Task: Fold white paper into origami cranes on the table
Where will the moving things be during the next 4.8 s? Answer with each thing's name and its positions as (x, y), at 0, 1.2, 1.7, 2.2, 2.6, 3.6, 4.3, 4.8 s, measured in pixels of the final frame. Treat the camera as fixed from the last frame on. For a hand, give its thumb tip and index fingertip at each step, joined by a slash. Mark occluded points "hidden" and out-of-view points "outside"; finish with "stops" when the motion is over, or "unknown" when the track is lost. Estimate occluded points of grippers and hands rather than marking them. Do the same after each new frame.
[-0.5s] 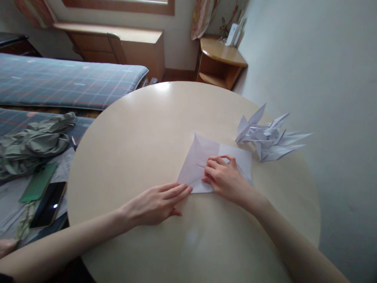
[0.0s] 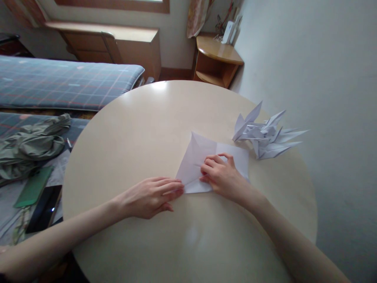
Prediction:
white origami paper sheet: (209, 163) (187, 159) (188, 161) stops
left hand: (175, 210)/(187, 195) (189, 176)/(184, 177) (192, 171)/(199, 160) unknown
right hand: (201, 175)/(205, 177) (198, 189)/(193, 179) (193, 195)/(194, 178) (204, 218)/(187, 207) (203, 224)/(186, 209) (192, 207)/(204, 216) (198, 192)/(211, 202) (205, 177)/(217, 186)

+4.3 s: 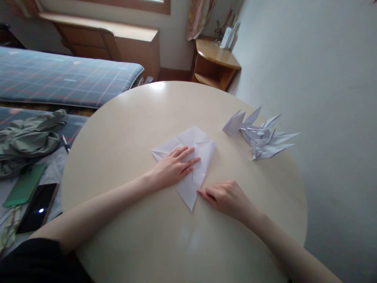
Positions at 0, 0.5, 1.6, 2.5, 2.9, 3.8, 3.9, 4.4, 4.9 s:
right hand: (199, 190)/(211, 200) (206, 176)/(216, 185) (198, 193)/(210, 201) (215, 179)/(207, 179) (213, 180)/(202, 175) (208, 167)/(211, 173) stops

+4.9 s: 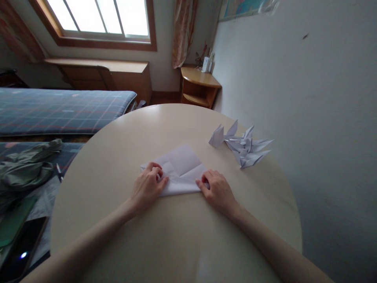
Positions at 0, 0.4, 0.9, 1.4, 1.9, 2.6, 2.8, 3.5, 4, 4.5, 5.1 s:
left hand: (167, 177)/(162, 179) (166, 176)/(162, 179) (165, 175)/(162, 179) (165, 175)/(162, 179) (166, 174)/(172, 174) (186, 201)/(192, 188) (182, 199)/(189, 188) stops
right hand: (198, 180)/(202, 185) (198, 180)/(202, 185) (198, 180)/(202, 185) (198, 179)/(202, 184) (198, 179)/(200, 183) (205, 193)/(198, 187) (207, 201)/(198, 190) (214, 203)/(200, 193) (218, 202)/(206, 194) (228, 200)/(217, 193) (220, 207)/(207, 196)

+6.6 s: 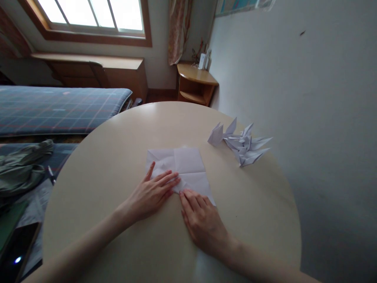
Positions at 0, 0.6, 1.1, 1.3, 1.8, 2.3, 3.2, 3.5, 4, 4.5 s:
white origami paper sheet: (178, 171) (177, 172) (177, 172) (178, 173) (179, 173) (185, 173) (190, 172) stops
left hand: (173, 191)/(183, 180) (172, 192)/(182, 180) (172, 191)/(181, 180) (172, 192)/(181, 180) (171, 191)/(181, 180) (173, 185)/(183, 180) (177, 184)/(178, 184) (176, 202)/(178, 198) (183, 211)/(187, 196) (184, 218)/(181, 190)
right hand: (184, 210)/(178, 194) (197, 211)/(188, 196) (220, 216)/(203, 203) (222, 219)/(208, 205) (235, 220)/(223, 209) (212, 191)/(205, 190) (190, 182)/(179, 174) (187, 184)/(177, 177) stops

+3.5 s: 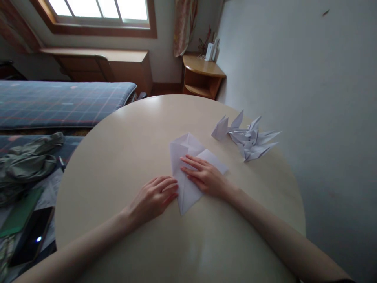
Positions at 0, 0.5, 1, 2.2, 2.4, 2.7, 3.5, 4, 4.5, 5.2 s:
white origami paper sheet: (192, 167) (192, 166) (191, 165) (187, 165) (187, 166) (188, 164) (188, 164) (187, 163) (185, 163) (181, 168)
left hand: (177, 194)/(180, 189) (184, 202)/(189, 188) (185, 209)/(183, 183) (186, 202)/(183, 189) (180, 194)/(180, 182) (180, 197)/(179, 173) (176, 199)/(179, 195) (168, 190)/(171, 191) (169, 194)/(171, 194) (178, 196)/(191, 184)
right hand: (189, 176)/(179, 169) (189, 177)/(177, 168) (188, 177)/(177, 168) (200, 170)/(191, 161) (201, 177)/(195, 162) (204, 198)/(195, 169) (202, 202)/(194, 170) (213, 196)/(197, 177) (211, 175)/(206, 175) (199, 157)/(199, 154)

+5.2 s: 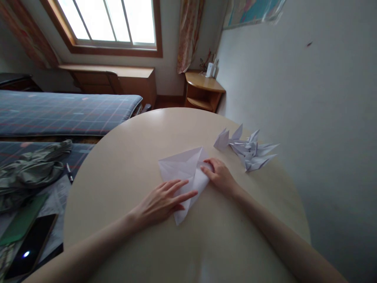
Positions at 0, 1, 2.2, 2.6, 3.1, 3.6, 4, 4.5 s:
left hand: (183, 205)/(196, 193) (178, 189)/(184, 178) (184, 166)/(189, 159) (186, 170)/(192, 165) (188, 169)/(192, 165) (188, 171)/(191, 165) (187, 170)/(192, 165) (197, 176)/(192, 166)
right hand: (202, 166)/(202, 164) (198, 184)/(194, 170) (196, 185)/(193, 168) (196, 185)/(194, 168) (203, 194)/(208, 203) (207, 214)/(207, 226) (210, 224)/(206, 232) (200, 214)/(207, 226)

